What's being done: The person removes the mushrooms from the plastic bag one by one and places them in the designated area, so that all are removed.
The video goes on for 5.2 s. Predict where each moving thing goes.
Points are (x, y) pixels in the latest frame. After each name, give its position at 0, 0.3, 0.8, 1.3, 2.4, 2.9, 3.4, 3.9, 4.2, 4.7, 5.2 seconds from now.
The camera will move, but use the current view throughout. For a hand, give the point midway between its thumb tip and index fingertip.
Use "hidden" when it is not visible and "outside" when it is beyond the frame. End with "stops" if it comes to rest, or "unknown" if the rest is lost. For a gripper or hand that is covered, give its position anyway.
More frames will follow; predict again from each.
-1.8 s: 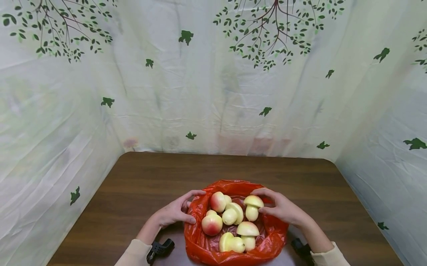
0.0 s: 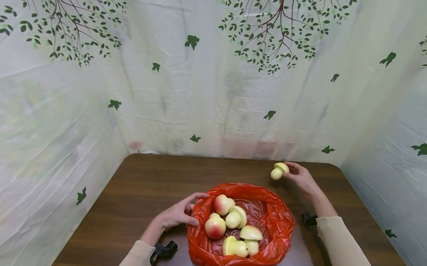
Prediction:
right hand: (276, 168) (275, 168) (275, 169) (276, 168) (269, 170) (259, 178) (247, 187) (238, 200) (235, 205) (231, 211) (231, 213)

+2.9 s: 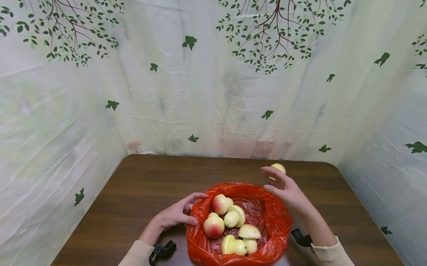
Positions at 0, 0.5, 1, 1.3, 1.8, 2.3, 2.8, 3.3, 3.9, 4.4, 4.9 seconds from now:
pale yellow toy mushroom: (234, 217) (234, 217) (234, 217) (234, 217) (234, 217) (234, 217) (233, 217) (235, 212) (245, 199) (260, 184) (275, 177)
right hand: (257, 178) (245, 187) (236, 199) (233, 204) (230, 210) (229, 212) (229, 212) (232, 207) (241, 195) (257, 182) (272, 175)

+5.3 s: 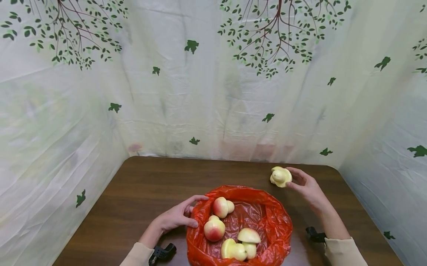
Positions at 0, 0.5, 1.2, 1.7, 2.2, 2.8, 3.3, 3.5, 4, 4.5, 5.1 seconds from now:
pale yellow toy mushroom: (282, 177) (288, 176) (294, 176) stops
right hand: (279, 175) (285, 174) (290, 175) (292, 174) (293, 174) (292, 174) (292, 174) (292, 173) (295, 169) (290, 163) (279, 166)

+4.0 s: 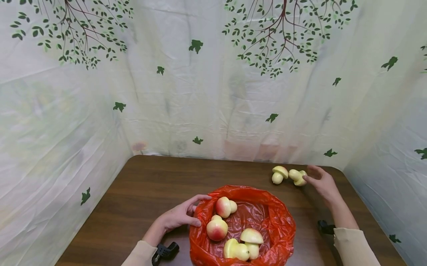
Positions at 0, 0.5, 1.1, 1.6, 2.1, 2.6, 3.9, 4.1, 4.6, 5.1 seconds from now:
right hand: (298, 170) (294, 163) (283, 167) (273, 181) (266, 193) (255, 207) (243, 233) (243, 235) (243, 236) (246, 233)

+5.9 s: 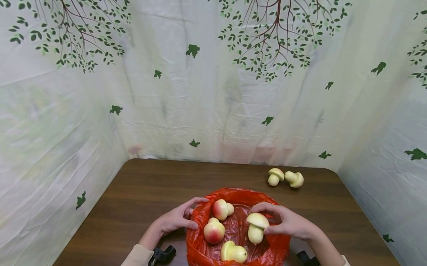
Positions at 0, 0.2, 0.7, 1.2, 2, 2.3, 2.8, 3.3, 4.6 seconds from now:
pale yellow toy mushroom: (257, 227) (262, 218) (283, 191) (295, 183) (308, 180) (311, 180) stops
right hand: (251, 219) (257, 211) (279, 189) (292, 181) (305, 178) stops

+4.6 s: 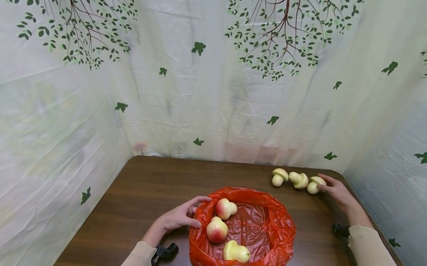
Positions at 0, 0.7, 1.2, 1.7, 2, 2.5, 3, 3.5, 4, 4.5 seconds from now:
right hand: (310, 180) (311, 177) (314, 167) (304, 167) (293, 167) (278, 167) (266, 171) (253, 175) (235, 184) (224, 194)

